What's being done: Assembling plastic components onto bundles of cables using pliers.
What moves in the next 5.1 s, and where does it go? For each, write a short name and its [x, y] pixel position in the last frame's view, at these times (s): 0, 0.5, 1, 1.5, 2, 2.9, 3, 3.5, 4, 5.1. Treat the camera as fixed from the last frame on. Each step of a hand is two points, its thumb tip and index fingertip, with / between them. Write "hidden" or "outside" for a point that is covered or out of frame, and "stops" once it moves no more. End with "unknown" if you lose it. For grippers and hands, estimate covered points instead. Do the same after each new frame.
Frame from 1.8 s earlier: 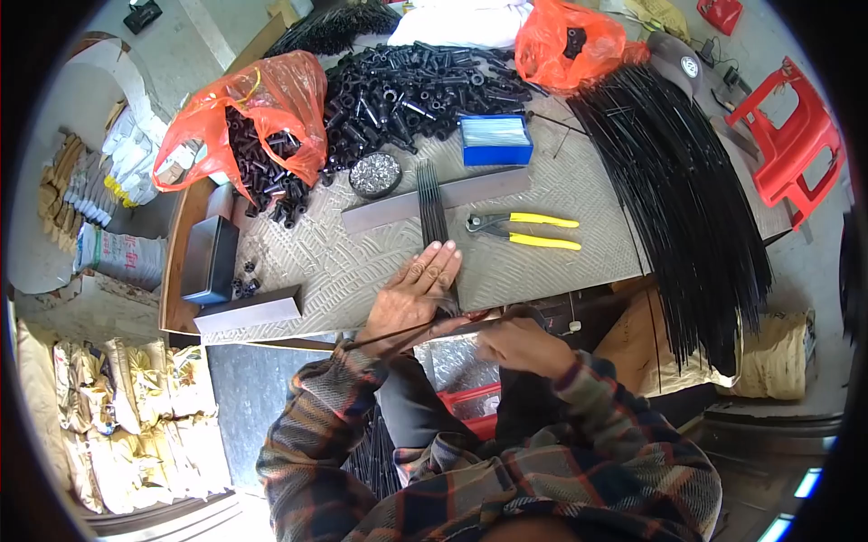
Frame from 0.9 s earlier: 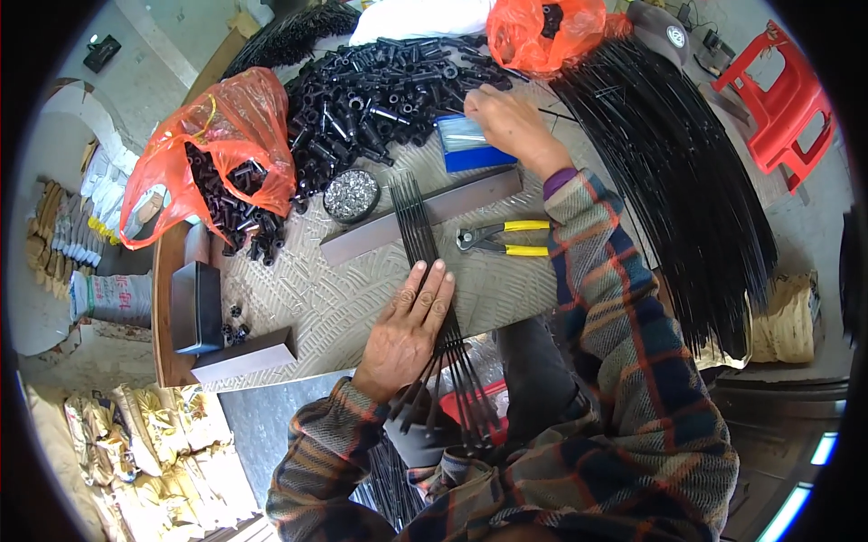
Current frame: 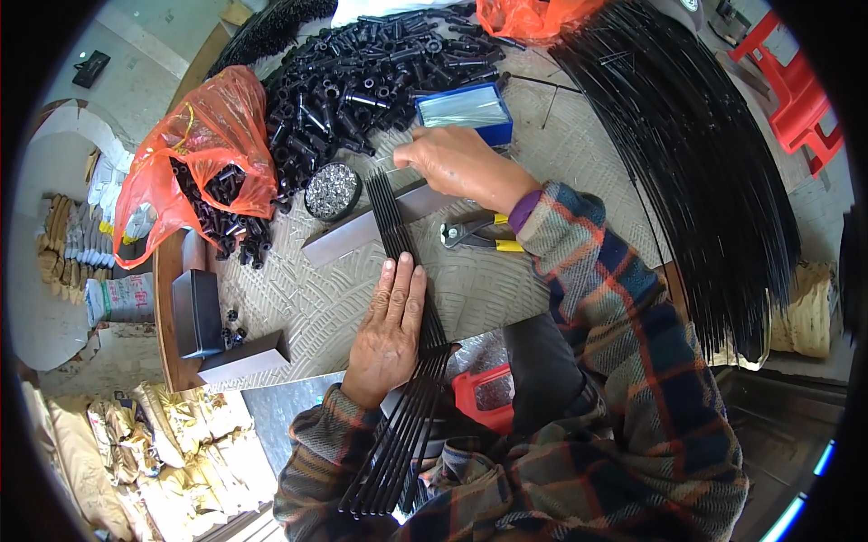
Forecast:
bundle of black rods: [426, 332] [427, 334] [428, 333] [434, 331] [436, 330] [424, 335] [429, 330] [437, 358] [440, 357] hidden
right hand: [423, 167]/[407, 165] [419, 166]/[398, 166] [413, 167]/[391, 166] [413, 159]/[404, 152] [421, 154]/[417, 153] [447, 103]/[443, 102] [459, 105]/[459, 104] [398, 189]/[398, 191] [413, 181]/[409, 184] [394, 181]/[383, 178]

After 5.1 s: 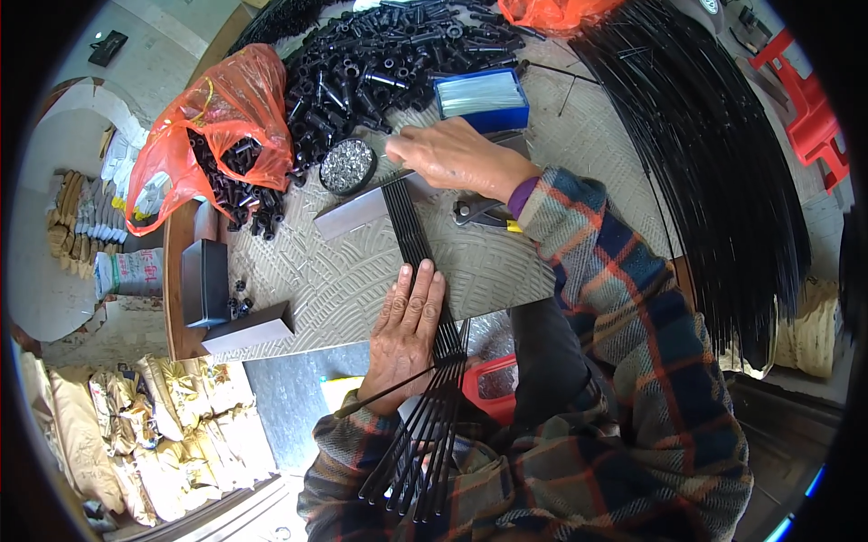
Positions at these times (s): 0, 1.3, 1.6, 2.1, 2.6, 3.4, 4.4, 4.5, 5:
bundle of black rods: hidden [443, 293] [448, 293] [444, 421] [438, 411] [429, 416] [432, 414] [431, 415] [420, 344]
thin silver wire: hidden [400, 152] [405, 150] [370, 295] [352, 278] [344, 288] [361, 258] [360, 257] [377, 191]
thin silver wire: hidden [463, 69] [533, 124] [452, 399] [418, 371] [399, 395] [410, 398] [408, 404] hidden
right hand: [413, 158]/[402, 154] [489, 70]/[485, 65] [565, 148]/[555, 112] [510, 387]/[475, 405] [530, 348]/[452, 371] [520, 360]/[444, 405] [475, 382]/[474, 389] [471, 391]/[461, 399] [450, 464]/[455, 465]

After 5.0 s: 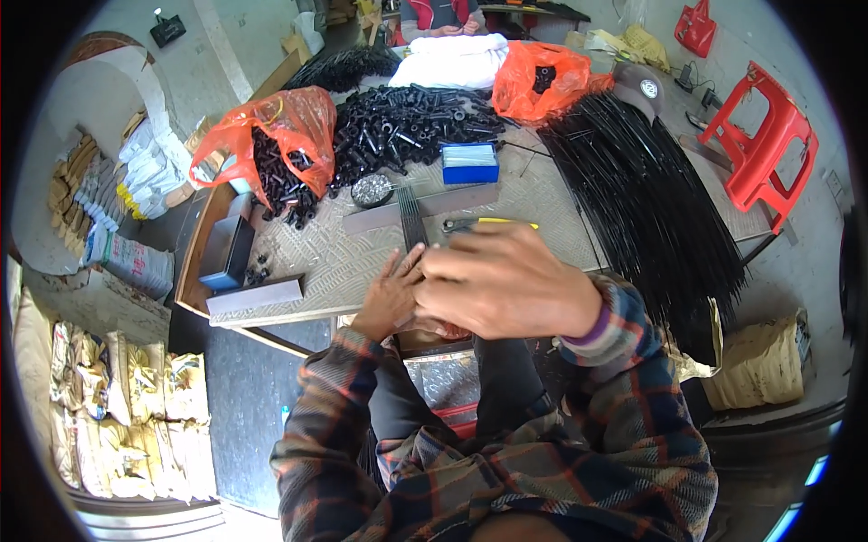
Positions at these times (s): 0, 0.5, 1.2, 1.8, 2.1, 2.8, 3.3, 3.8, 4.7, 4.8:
bundle of black rods: [420, 264] [490, 388] [435, 354] [426, 379] [444, 397] [449, 401] [442, 396] [435, 389] [434, 404] [432, 406]
thin silver wire: [406, 188] hidden hidden [396, 377] [411, 337] [422, 336] [430, 326] [424, 325] [408, 335] [405, 337]
thin silver wire: hidden hidden hidden hidden [414, 344] [426, 341] [439, 329] [432, 328] [420, 336] [417, 337]
left hand: [442, 320]/[443, 264] [440, 363]/[408, 338] [453, 386]/[446, 376] [426, 381]/[448, 374] [427, 352]/[445, 348] [441, 355]/[450, 342] [434, 347]/[445, 338] [428, 344]/[440, 337] [421, 350]/[432, 342] [419, 351]/[430, 343]
right hand: [438, 313]/[444, 297] [704, 494]/[690, 483] [446, 410]/[440, 401] [458, 386]/[437, 379] [431, 332]/[410, 319] [449, 324]/[449, 320] [366, 155]/[374, 148] [374, 150]/[378, 137] [364, 254]/[361, 248] [360, 247]/[359, 242]

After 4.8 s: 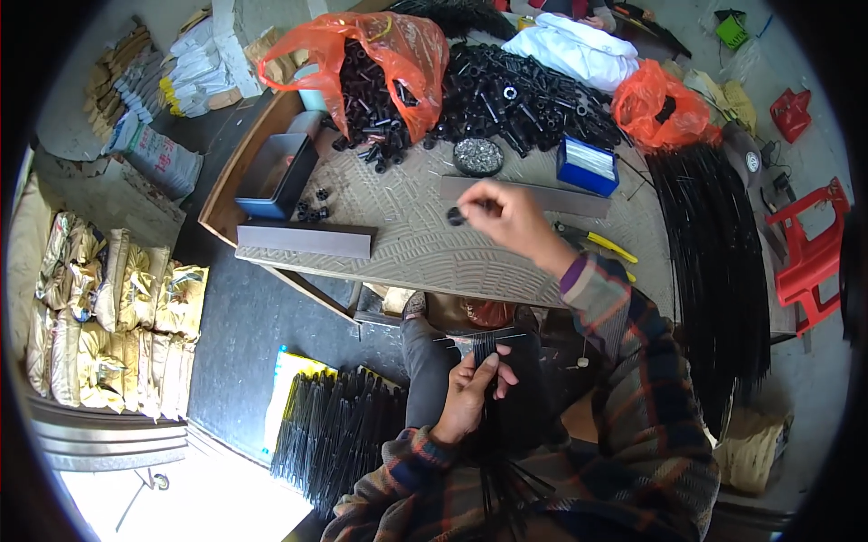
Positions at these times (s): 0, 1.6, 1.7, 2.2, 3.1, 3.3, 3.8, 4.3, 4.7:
bundle of black rods: [491, 420] [521, 424] [524, 429] [530, 447] [529, 453] [528, 454] [522, 445] stops
thin silver wire: [483, 335] [525, 346] [527, 345] [530, 356] [523, 361] [521, 362] [507, 357] stops
thin silver wire: [496, 339] hidden hidden [560, 363] [556, 366] [552, 368] [537, 361] [527, 353] [529, 356]
small black stemmed plastic hub: [457, 217] [549, 329] [551, 328] [542, 329] [527, 356] [525, 359] [506, 350] [493, 344] [495, 351]
black plastic tube sleeve: [487, 207] [570, 302] [579, 295] [574, 300] [555, 320] [552, 325] [562, 341] [574, 355] [567, 368]
left hand: [495, 356]/[507, 349] [514, 364]/[518, 366] [519, 363]/[522, 365] [533, 377]/[529, 356] [528, 382]/[518, 359] [526, 383]/[516, 364] [514, 378]/[508, 354] [501, 370]/[491, 350] [507, 374]/[495, 352]
right hand: [467, 216]/[465, 209] [548, 319]/[542, 311] [557, 311]/[552, 304] [543, 311]/[538, 305] [523, 344]/[525, 333] [522, 352]/[523, 340] [553, 323]/[533, 318] [552, 342]/[543, 333] [544, 353]/[530, 346]

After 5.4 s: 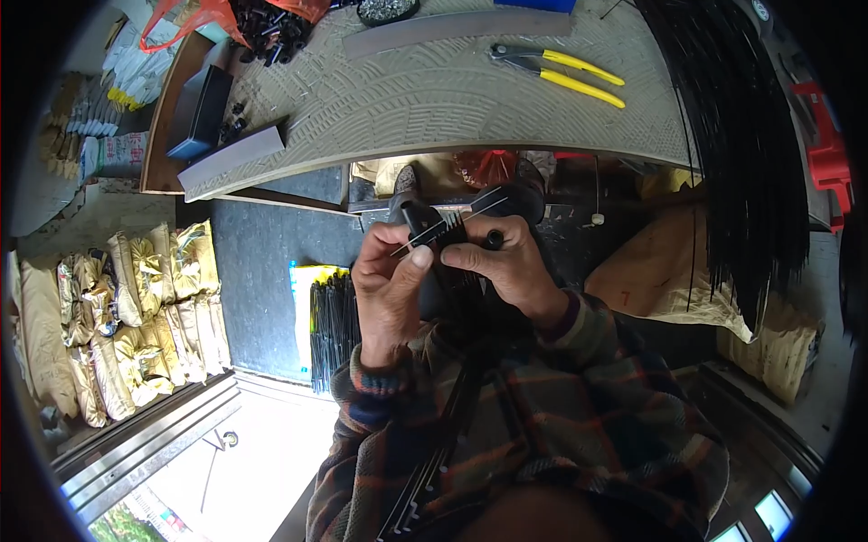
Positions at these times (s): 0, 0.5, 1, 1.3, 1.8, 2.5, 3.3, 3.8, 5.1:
bundle of black rods: [472, 332] [477, 331] [475, 333] [472, 329] [459, 339] [456, 339] [456, 329] [456, 330] [448, 338]
thin silver wire: [445, 221] [426, 228] [421, 234] [430, 235] [456, 226] [424, 225] [415, 224] [412, 226] [381, 248]
thin silver wire: [468, 220] [444, 225] [457, 225] [465, 225] [479, 226] hidden hidden hidden [413, 227]
small black stemmed plastic hub: [415, 224] [398, 227] [398, 232] [419, 226] [426, 227] [419, 221] [410, 219] [410, 220] [376, 247]
black plastic tube sleeve: [494, 240] [469, 251] [469, 250] [489, 241] [410, 174] [405, 177] [394, 176] [386, 174] [348, 213]
left hand: [425, 253]/[411, 232] [399, 250]/[400, 228] [396, 256]/[405, 231] [424, 254]/[422, 217] [433, 248]/[431, 228] [424, 238]/[418, 205] [417, 235]/[407, 201] [418, 233]/[404, 205] [370, 265]/[382, 228]
right hand: [444, 258]/[446, 257] [430, 253]/[428, 235] [426, 268]/[426, 254] [467, 239]/[458, 226] [403, 211]/[372, 163] [399, 196]/[381, 151] [362, 213]/[402, 152] [349, 197]/[396, 158] [401, 253]/[433, 186]

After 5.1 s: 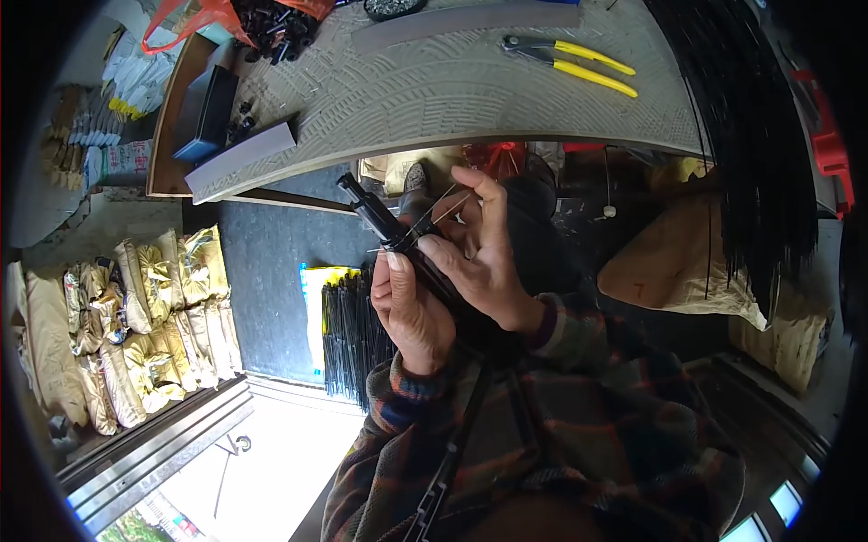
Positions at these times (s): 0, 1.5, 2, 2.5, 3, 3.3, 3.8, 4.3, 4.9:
bundle of black rods: [475, 332] [478, 344] [462, 344] [425, 294] [401, 310] [408, 315] [391, 326] [382, 323] [383, 324]
thin silver wire: hidden hidden hidden [406, 240] [379, 262] [364, 269] [362, 286] [349, 290] [361, 294]
small black stemmed plastic hub: [399, 240] [394, 275] hidden hidden hidden hidden hidden hidden hidden
black plastic tube sleeve: [369, 206] [357, 238] [402, 222] [332, 227] [307, 250] [306, 260] [288, 268] [280, 284] [284, 300]
left hand: [393, 258]/[404, 221] [375, 291]/[394, 237] [384, 317]/[411, 232] [361, 260]/[353, 239] [335, 287]/[329, 263] [329, 298]/[326, 266] [313, 303]/[319, 261] [308, 314]/[305, 277] [333, 322]/[310, 296]
right hand: [424, 246]/[456, 177] [420, 289]/[414, 280] [439, 286]/[434, 273] [403, 266]/[407, 246] [374, 286]/[373, 261] [368, 289]/[367, 271] [369, 313]/[371, 283] [365, 312]/[369, 295] [375, 317]/[373, 300]

